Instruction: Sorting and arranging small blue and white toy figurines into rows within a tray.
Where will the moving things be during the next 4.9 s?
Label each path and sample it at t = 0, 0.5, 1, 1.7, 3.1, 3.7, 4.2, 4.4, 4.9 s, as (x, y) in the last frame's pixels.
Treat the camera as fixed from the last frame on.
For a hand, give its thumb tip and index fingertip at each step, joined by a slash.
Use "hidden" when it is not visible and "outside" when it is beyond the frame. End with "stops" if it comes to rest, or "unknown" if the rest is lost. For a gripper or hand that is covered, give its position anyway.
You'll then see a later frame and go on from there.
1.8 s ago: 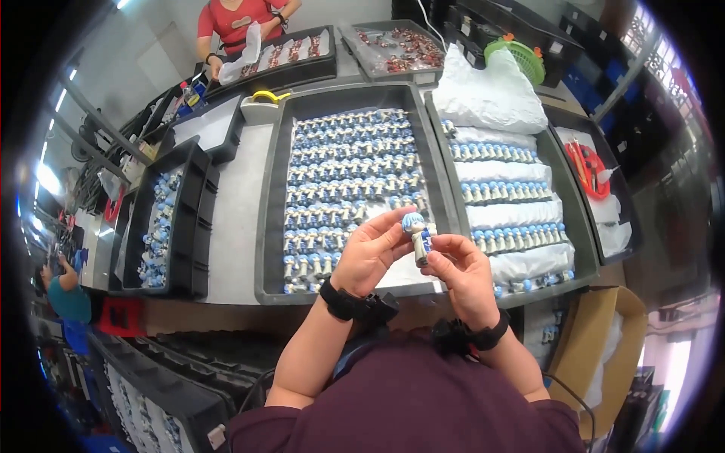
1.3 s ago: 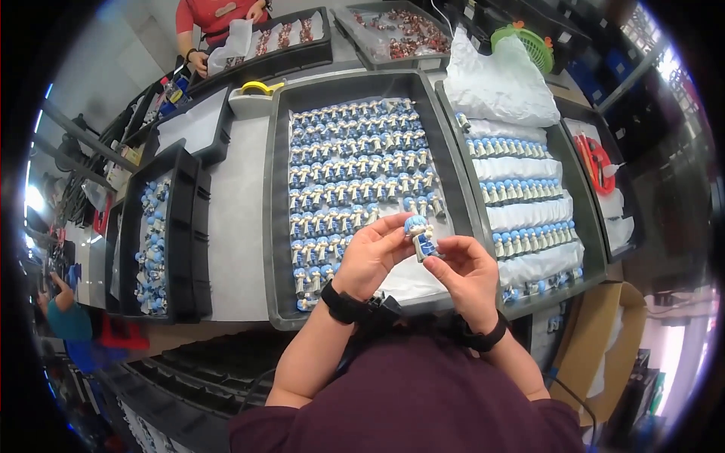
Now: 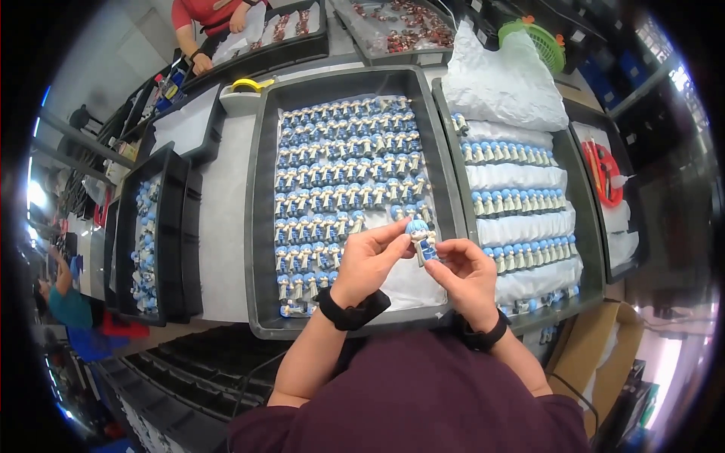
blue and white figurine: (421, 241) (424, 242) (422, 247) (433, 258) (428, 261) (430, 265) (431, 250) (426, 243) (428, 241)
left hand: (406, 238)/(412, 218) (410, 238)/(415, 222) (410, 238)/(417, 224) (423, 247)/(430, 237) (418, 250)/(427, 238) (423, 254)/(428, 241) (419, 244)/(424, 227) (410, 237)/(414, 221) (413, 234)/(418, 219)
right hand: (430, 265)/(438, 248) (433, 264)/(440, 247) (444, 257)/(448, 243) (447, 252)/(454, 230) (446, 251)/(455, 231) (449, 255)/(452, 241) (460, 236)/(460, 214) (455, 246)/(436, 239) (453, 247)/(433, 243)

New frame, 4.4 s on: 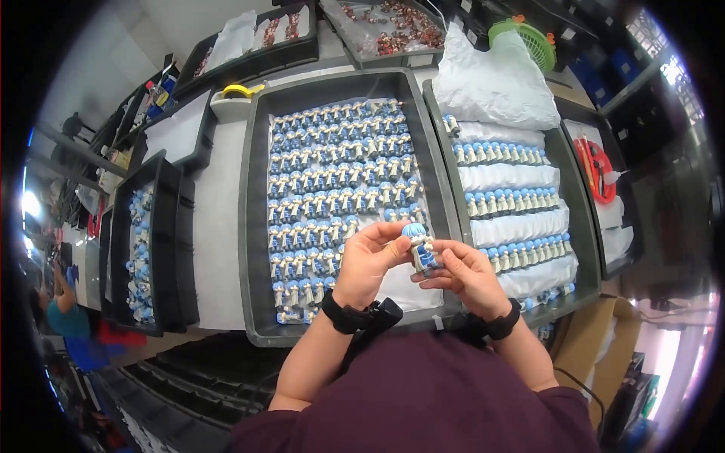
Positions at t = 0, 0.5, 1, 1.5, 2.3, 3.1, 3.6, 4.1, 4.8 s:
blue and white figurine: (420, 247) (422, 245) (429, 204) (464, 126) stops
blue and white figurine: (390, 215) (390, 215) (390, 215) (390, 215) (400, 220) (400, 239) (465, 171) (470, 127) (475, 129)
left hand: (404, 241)/(408, 225) (407, 238)/(412, 223) (409, 224)/(412, 196) (359, 242)/(359, 227) (396, 230)/(392, 204) (385, 233)/(391, 216) (395, 242)/(396, 220) (360, 263)/(361, 250) (354, 230)/(344, 217)
right hand: (450, 249)/(430, 243) (448, 250)/(428, 246) (453, 215)/(441, 207) (461, 132)/(468, 129) (450, 217)/(446, 200) (415, 268)/(425, 243) (472, 182)/(474, 175) (465, 132)/(475, 128) (538, 194)/(538, 182)

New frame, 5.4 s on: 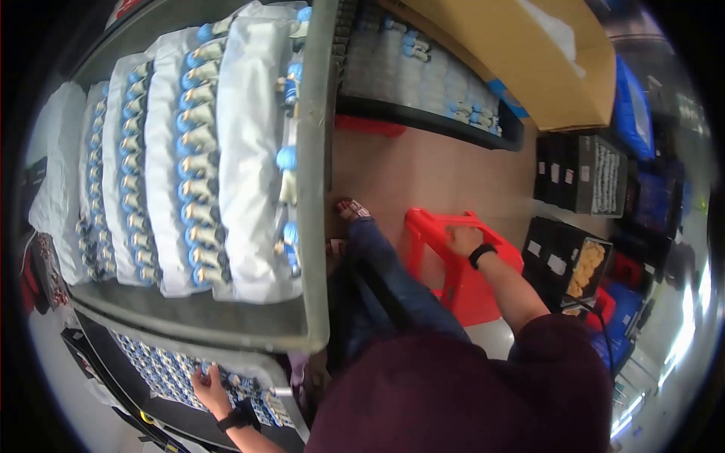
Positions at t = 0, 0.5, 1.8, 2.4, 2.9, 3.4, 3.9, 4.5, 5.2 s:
blue and white figurine: hidden hidden hidden (162, 399) (164, 393) (167, 420) (166, 413) (54, 306) (83, 189)
left hand: (212, 368)/(201, 368) (204, 386)/(200, 381) (210, 359)/(207, 360) (166, 424)/(151, 409) (169, 419)/(151, 403) (172, 441)/(154, 431) (171, 432)/(159, 417) (239, 363)/(229, 372) (173, 401)/(165, 385)
right hand: (450, 238)/(450, 234) (448, 287)/(446, 280) (455, 67)/(516, 66) (158, 413)/(157, 402) (153, 410)/(151, 396) (167, 432)/(170, 427) (178, 431)/(167, 418) (47, 300)/(44, 287) (82, 191)/(84, 185)

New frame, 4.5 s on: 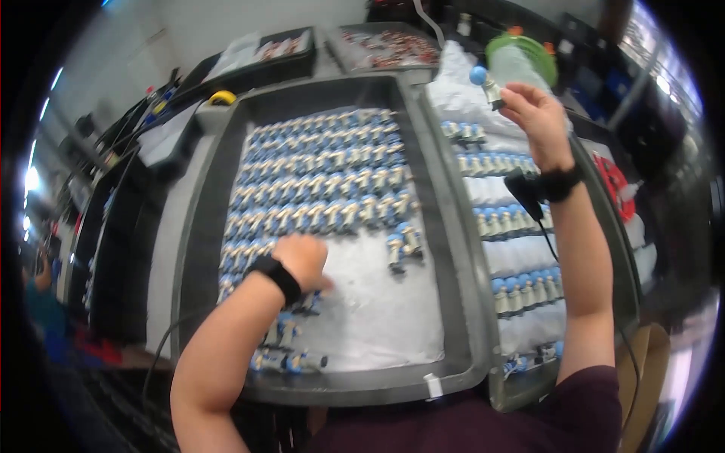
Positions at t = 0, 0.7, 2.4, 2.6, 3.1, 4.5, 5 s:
blue and white figurine: (487, 87) (495, 133) stops
blue and white figurine: hidden (371, 213) (318, 197) (318, 200) (318, 204) (505, 133) (505, 134)
blue and white figurine: hidden hidden hidden hidden hidden (328, 247) (321, 208)
left hand: (329, 288)/(310, 267) (359, 199)/(367, 192) (297, 191)/(309, 177) (299, 193)/(309, 179) (301, 195)/(314, 184) (322, 251)/(324, 236) (315, 200)/(325, 172)
right hand: (506, 90)/(505, 87) (496, 134)/(497, 136) (350, 204)/(339, 200) (349, 207)/(338, 203) (347, 212)/(339, 206) (503, 138)/(511, 134) (471, 113)/(462, 109)

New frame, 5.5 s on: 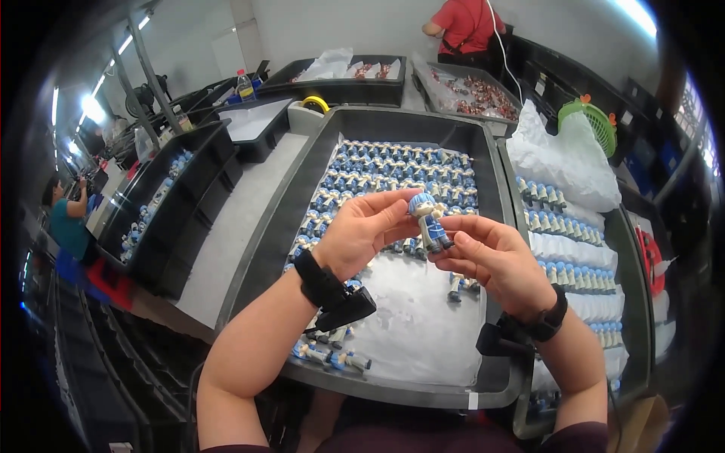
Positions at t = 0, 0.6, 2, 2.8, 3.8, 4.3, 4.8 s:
blue and white figurine: (428, 221) (425, 224) (564, 199) stops
blue and white figurine: (455, 287) (455, 287) (457, 268) (447, 238) (449, 246) (451, 249) (454, 259)
left hand: (403, 204)/(419, 191) (399, 203)/(413, 194) (451, 276)/(451, 248) (438, 242)/(439, 207) (431, 240)/(441, 216) (434, 238)/(443, 218) (447, 260)/(452, 228)
right hand: (459, 234)/(441, 227) (459, 234)/(446, 223) (561, 198)/(566, 197) (472, 248)/(459, 240) (467, 261)/(458, 249) (467, 264)/(458, 251) (474, 269)/(474, 249)

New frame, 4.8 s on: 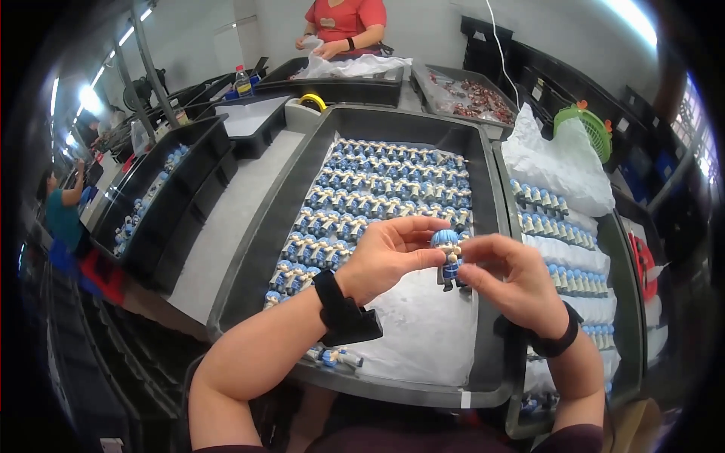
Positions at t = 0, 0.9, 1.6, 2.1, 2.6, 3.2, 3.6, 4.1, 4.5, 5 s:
blue and white figurine: (450, 257) (464, 286) (466, 285) (468, 286) (462, 261) (462, 257) (461, 257) (460, 256) (460, 256) (578, 198)
left hand: (443, 258)/(448, 227) (456, 284)/(467, 251) (458, 284)/(466, 251) (460, 285)/(468, 252) (451, 260)/(456, 230) (442, 250)/(455, 229) (438, 248)/(453, 235) (438, 244)/(450, 230) (439, 257)/(450, 229) (433, 262)/(443, 250)
right hand: (470, 268)/(470, 248) (486, 271)/(482, 241) (485, 274)/(484, 228) (488, 271)/(489, 227) (479, 288)/(474, 237) (487, 263)/(479, 236) (485, 259)/(477, 235) (475, 278)/(477, 237) (487, 258)/(469, 248) (573, 206)/(581, 200)

